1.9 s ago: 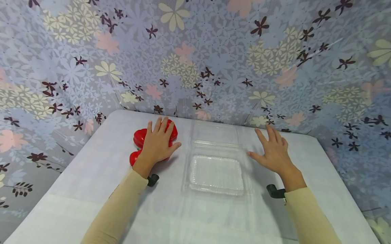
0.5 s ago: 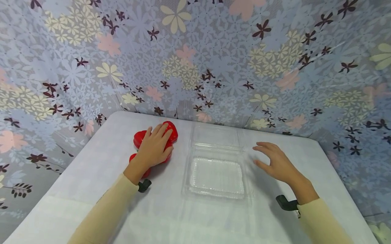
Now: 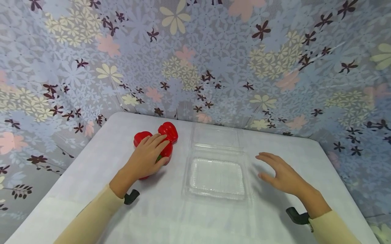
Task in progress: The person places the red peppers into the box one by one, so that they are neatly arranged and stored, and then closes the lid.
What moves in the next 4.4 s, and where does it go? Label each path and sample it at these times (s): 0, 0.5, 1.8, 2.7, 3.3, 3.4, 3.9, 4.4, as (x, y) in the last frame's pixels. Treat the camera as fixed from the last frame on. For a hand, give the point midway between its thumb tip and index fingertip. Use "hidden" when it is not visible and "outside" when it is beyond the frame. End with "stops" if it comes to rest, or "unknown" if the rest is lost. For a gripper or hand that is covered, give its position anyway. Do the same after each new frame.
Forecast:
red bell pepper: (141, 167) (141, 167) (141, 166) (141, 162) (140, 163) (140, 163) (138, 163) (135, 160)
left hand: (174, 150) (176, 160) (148, 157) (146, 163) (146, 162) (145, 162) (144, 162) (141, 159)
right hand: (261, 165) (253, 175) (251, 177) stops

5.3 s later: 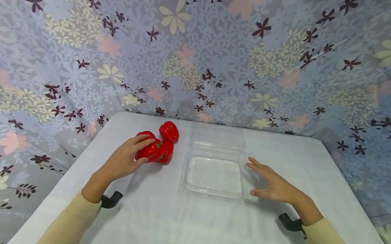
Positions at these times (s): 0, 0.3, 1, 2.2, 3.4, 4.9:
red bell pepper: (149, 150) (161, 148) (182, 148) (202, 157) (215, 162) (227, 164)
left hand: (157, 151) (169, 148) (188, 148) (211, 157) (222, 162) (233, 164)

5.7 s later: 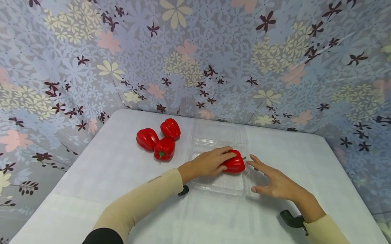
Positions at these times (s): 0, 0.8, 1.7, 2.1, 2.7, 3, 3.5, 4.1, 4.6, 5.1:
left hand: (236, 162) (224, 154) (169, 141) (156, 135) (156, 133) (156, 135) (153, 135) (151, 140) stops

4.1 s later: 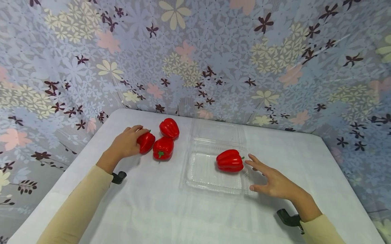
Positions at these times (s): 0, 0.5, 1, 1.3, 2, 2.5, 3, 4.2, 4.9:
red bell pepper: (144, 142) (141, 140) (141, 140) (140, 141) (140, 140) (142, 135) (145, 128) (191, 148) (202, 174)

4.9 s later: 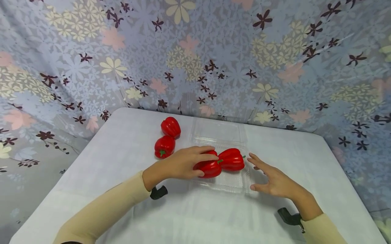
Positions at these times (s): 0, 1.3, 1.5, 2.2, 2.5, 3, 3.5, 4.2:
red bell pepper: (231, 160) (231, 160) (231, 160) (231, 160) (231, 160) (231, 160) (231, 160) (234, 146)
red bell pepper: (206, 165) (231, 167) (231, 167) (233, 169) (234, 169) (234, 168) stops
left hand: (215, 167) (239, 167) (239, 167) (241, 169) (242, 169) (241, 168) (242, 166) (239, 159)
right hand: (252, 171) (254, 163) stops

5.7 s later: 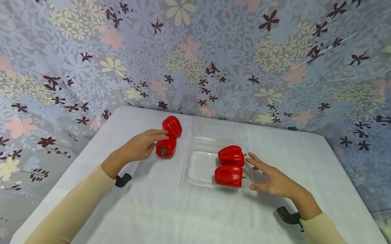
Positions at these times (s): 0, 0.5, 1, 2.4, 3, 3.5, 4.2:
red bell pepper: (166, 146) (166, 146) (165, 148) (159, 150) (159, 150) (169, 146) (192, 145)
left hand: (168, 143) (169, 147) (169, 149) (168, 151) (167, 149) (176, 144) (200, 145)

